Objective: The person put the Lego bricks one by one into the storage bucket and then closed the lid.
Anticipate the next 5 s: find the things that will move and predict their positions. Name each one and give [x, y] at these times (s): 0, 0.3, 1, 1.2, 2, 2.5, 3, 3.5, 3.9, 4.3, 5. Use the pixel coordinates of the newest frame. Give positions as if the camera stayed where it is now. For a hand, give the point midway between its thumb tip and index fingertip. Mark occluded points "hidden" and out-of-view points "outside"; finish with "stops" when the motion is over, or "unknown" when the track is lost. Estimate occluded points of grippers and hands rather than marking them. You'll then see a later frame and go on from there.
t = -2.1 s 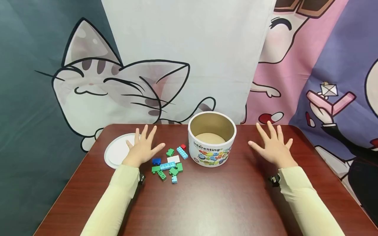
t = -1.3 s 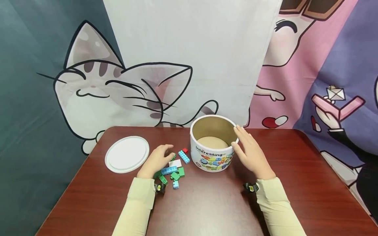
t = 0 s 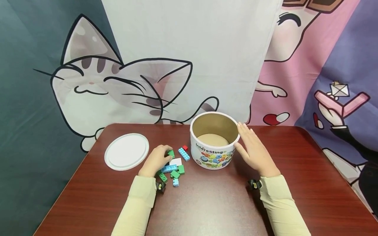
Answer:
green Lego brick: [171, 154] [175, 150] [180, 140] [182, 134] [211, 122] hidden hidden hidden hidden hidden hidden
small red Lego brick: [185, 147] [185, 147] [185, 147] [185, 147] [185, 147] [185, 147] [185, 147] [185, 147] [183, 144] [183, 145] [187, 134]
left hand: [171, 154] [175, 151] [179, 141] [182, 135] [211, 122] [210, 119] [186, 128] [185, 142] [186, 146] [186, 146] [185, 134]

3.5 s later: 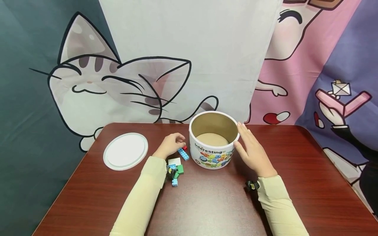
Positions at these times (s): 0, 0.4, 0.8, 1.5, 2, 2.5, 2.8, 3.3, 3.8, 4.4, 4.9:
small red Lego brick: [185, 147] [182, 144] [182, 144] [185, 134] [187, 126] [199, 122] [205, 122] [218, 136] stops
left hand: [184, 141] [185, 146] [185, 146] [184, 134] [186, 124] [197, 120] [204, 120] [207, 117] [188, 124] [180, 147] [183, 154]

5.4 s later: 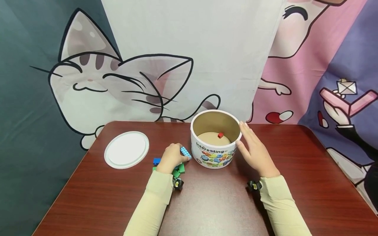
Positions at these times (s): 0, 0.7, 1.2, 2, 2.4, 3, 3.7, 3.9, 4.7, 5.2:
long light blue Lego brick: [185, 153] [185, 140] [182, 130] [201, 123] [212, 123] [219, 143] stops
left hand: [185, 154] [184, 141] [180, 131] [199, 123] [211, 123] [202, 117] [183, 147] [180, 156] [178, 162] [178, 157]

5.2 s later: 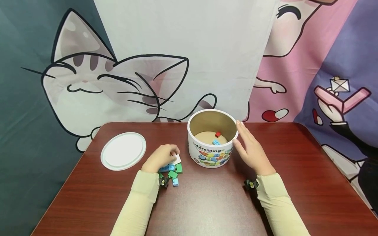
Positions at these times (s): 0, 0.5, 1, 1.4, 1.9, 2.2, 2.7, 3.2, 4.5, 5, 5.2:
flat white Lego piece: [176, 159] [175, 154] [177, 146] [181, 140] [189, 127] [194, 122] [203, 123] [204, 136] stops
left hand: [176, 157] [175, 150] [177, 142] [179, 135] [187, 123] [191, 118] [203, 114] [193, 114] [158, 159] stops

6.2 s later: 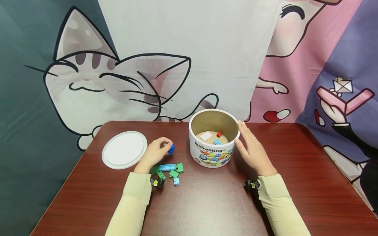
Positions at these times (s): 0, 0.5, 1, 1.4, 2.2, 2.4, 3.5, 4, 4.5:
dark blue Lego brick: [171, 149] [179, 143] [184, 129] [197, 121] [206, 135] stops
left hand: [171, 145] [178, 138] [182, 124] [196, 117] [212, 116] [205, 115] [174, 153] [158, 166] [155, 171]

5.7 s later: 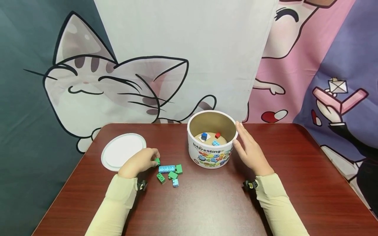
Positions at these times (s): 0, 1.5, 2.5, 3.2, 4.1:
green Lego brick: [157, 161] [179, 129] [204, 122] [213, 144] [213, 144]
left hand: [156, 163] [179, 130] [203, 120] [193, 123] [171, 162]

